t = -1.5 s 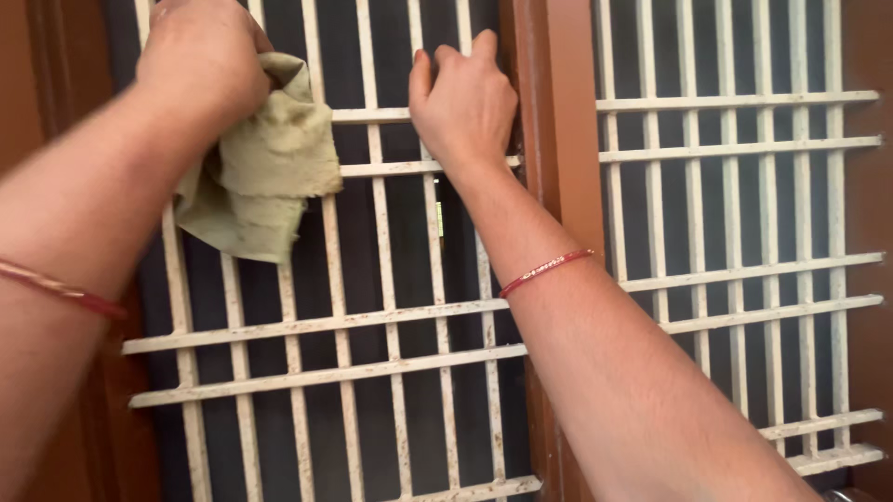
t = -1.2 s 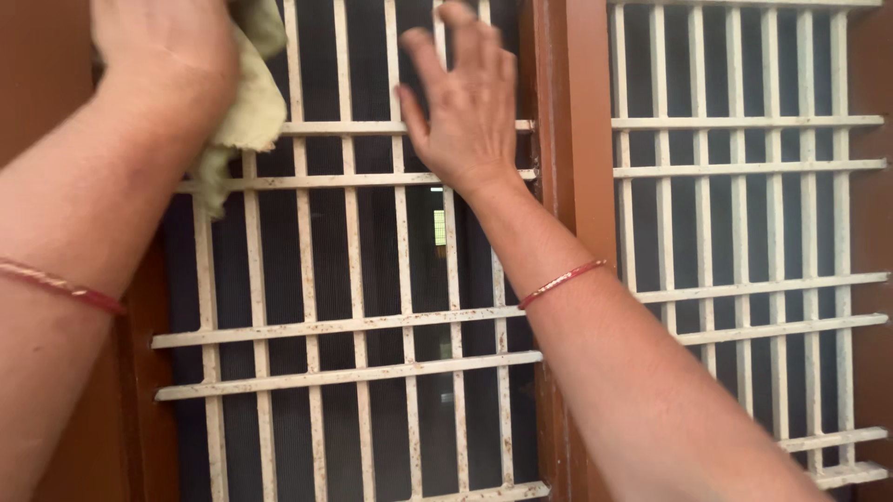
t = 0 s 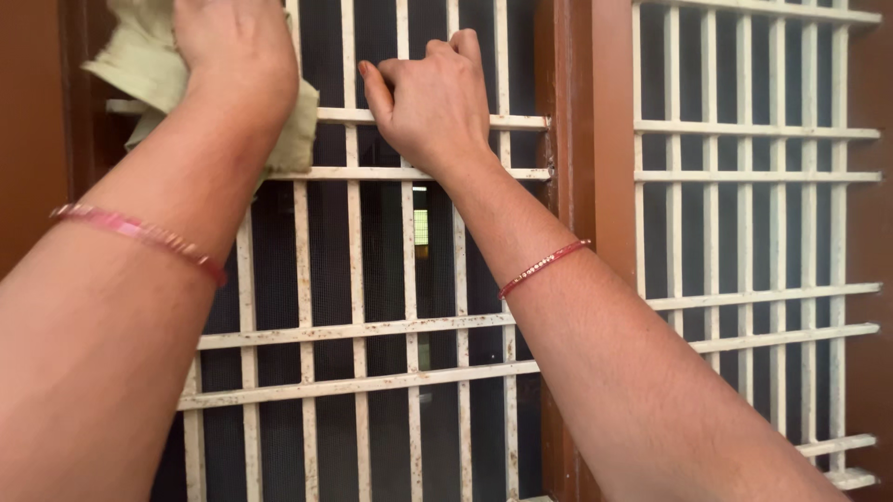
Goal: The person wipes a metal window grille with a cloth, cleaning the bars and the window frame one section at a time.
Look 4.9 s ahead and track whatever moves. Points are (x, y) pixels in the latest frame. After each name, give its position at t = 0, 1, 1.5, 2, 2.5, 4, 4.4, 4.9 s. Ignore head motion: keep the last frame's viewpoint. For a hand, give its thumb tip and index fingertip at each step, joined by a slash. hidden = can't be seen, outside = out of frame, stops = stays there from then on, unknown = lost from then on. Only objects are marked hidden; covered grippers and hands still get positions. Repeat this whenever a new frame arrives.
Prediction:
light green cloth: (174, 77) (219, 87) (231, 69) (222, 96) (216, 73) (112, 110) (131, 96) (152, 98)
left hand: (250, 38)/(254, 21) (171, 32)/(152, 17) (166, 16)/(152, 11) (163, 35)/(123, 1) outside (197, 111)/(180, 108) (219, 134)/(205, 125) (212, 156)/(203, 136)
right hand: (364, 67)/(389, 98) (364, 47)/(386, 78) (361, 73)/(382, 107) (362, 71)/(384, 101) (368, 53)/(388, 93) (368, 72)/(389, 98) (369, 79)/(386, 102) (366, 85)/(382, 108)

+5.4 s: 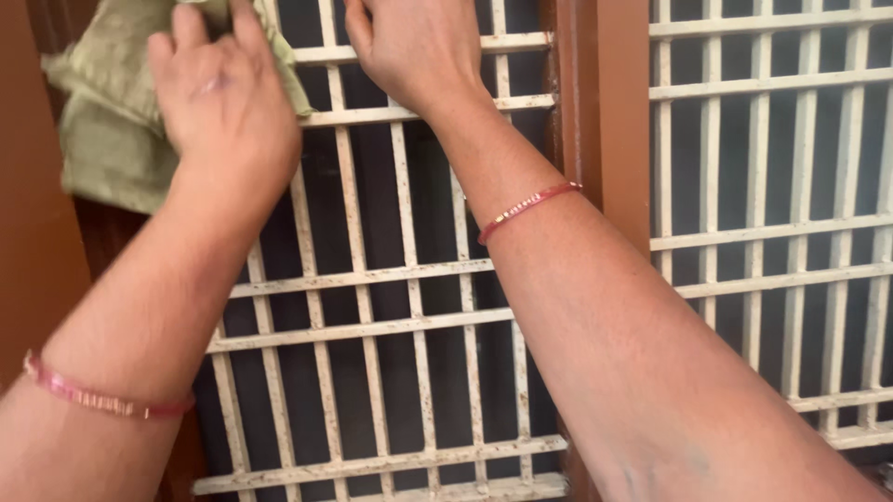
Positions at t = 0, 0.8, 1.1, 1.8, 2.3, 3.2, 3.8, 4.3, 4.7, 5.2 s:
light green cloth: (139, 98) (229, 5) (246, 32) (297, 83) (264, 77) (285, 65) (352, 105) (370, 131) (382, 127) (467, 84)
left hand: (269, 63)/(234, 15) (297, 18)/(281, 7) (293, 61)/outside (318, 106)/(327, 82) (324, 80)/(332, 69) (319, 68)/outside (252, 97)/(221, 30) (299, 114)/(274, 112) (298, 134)/(271, 124) (289, 136)/(268, 135)
right hand: outside/(371, 13) outside outside (369, 42)/(392, 51) (373, 76)/(401, 60) (292, 46)/outside (383, 35)/(367, 6) (338, 99)/(400, 46) (332, 74)/(404, 73) (465, 57)/(465, 30)

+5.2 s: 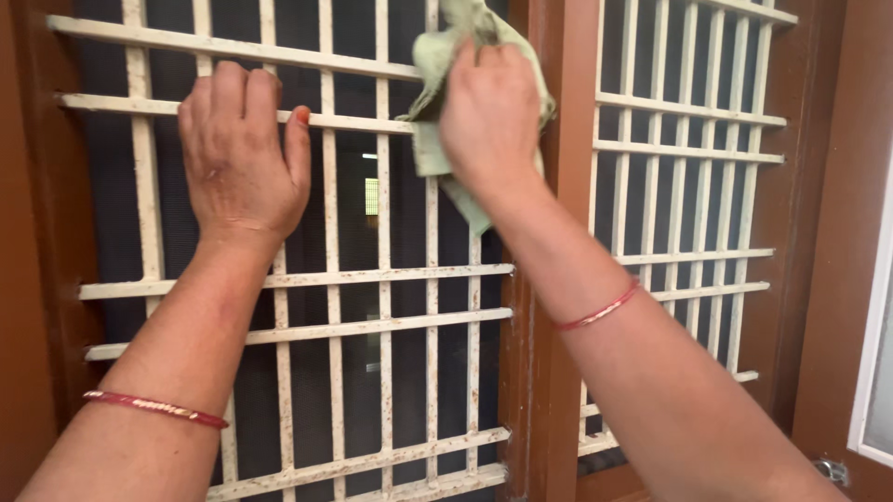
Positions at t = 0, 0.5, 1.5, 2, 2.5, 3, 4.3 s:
light green cloth: (467, 105) (460, 112) (444, 145) (456, 162) (435, 155) (456, 163) (416, 182)
left hand: (298, 117)/(274, 112) (281, 127)/(268, 114) (286, 142)/(277, 125) (281, 123)/(272, 113) (269, 118)/(260, 103) (274, 123)/(262, 106) (284, 143)/(265, 92)
right hand: (471, 81)/(473, 59) (444, 86)/(460, 90) (423, 98)/(448, 76) (461, 125)/(467, 121) (435, 124)/(453, 103) (448, 142)/(440, 130) (415, 153)/(414, 126)

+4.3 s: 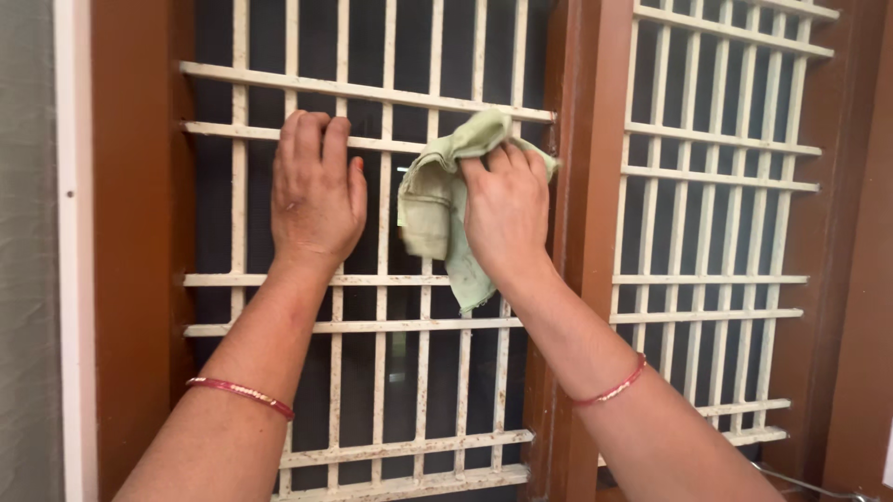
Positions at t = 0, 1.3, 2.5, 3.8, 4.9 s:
light green cloth: (460, 195) (460, 162) (430, 177) (343, 142) (358, 158)
left hand: (353, 162)/(342, 122) (333, 181)/(323, 145) (311, 193)/(250, 134) (299, 163)/(226, 147) (275, 178)/(246, 177)
right hand: (461, 171)/(461, 148) (473, 149)/(459, 136) (393, 149)/(406, 148) (325, 140)/(328, 127) (314, 149)/(322, 141)

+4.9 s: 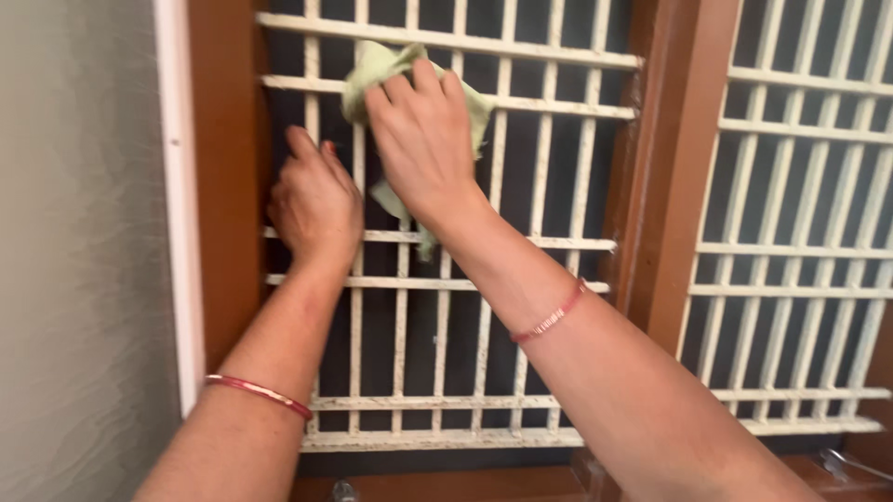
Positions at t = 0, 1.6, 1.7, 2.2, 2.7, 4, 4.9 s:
light green cloth: (412, 119) hidden (328, 119) (348, 80) (430, 72) (580, 215) (599, 214)
left hand: (330, 140)/(302, 137) (341, 177)/(319, 186) (337, 182)/(315, 190) (357, 161)/(323, 155) (336, 167)/(305, 125) (430, 238)/(420, 216) (442, 248)/(427, 221)

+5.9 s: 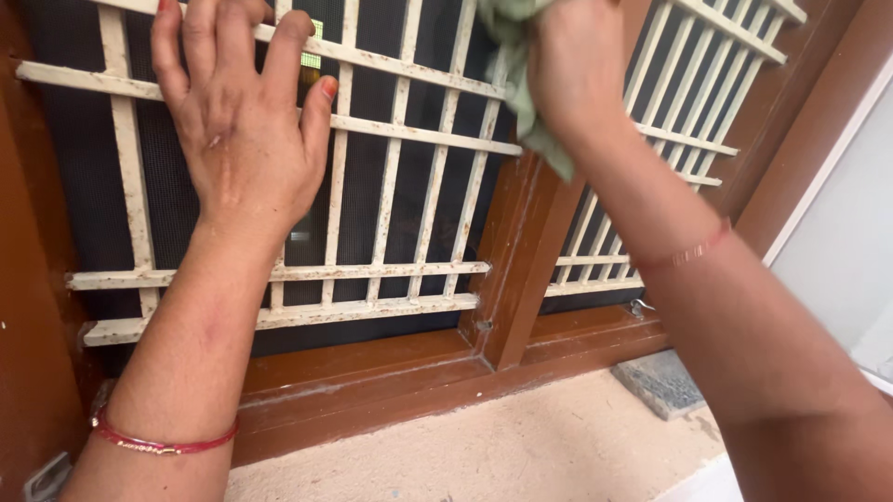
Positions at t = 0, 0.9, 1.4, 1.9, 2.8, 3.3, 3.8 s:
light green cloth: (505, 76) (477, 82) (471, 74) (440, 118) outside (413, 31) (406, 18)
left hand: (313, 100)/(297, 51) (316, 95)/(294, 49) (309, 81)/(286, 27) (402, 15)/outside outside (405, 11)/outside (414, 36)/(422, 37)

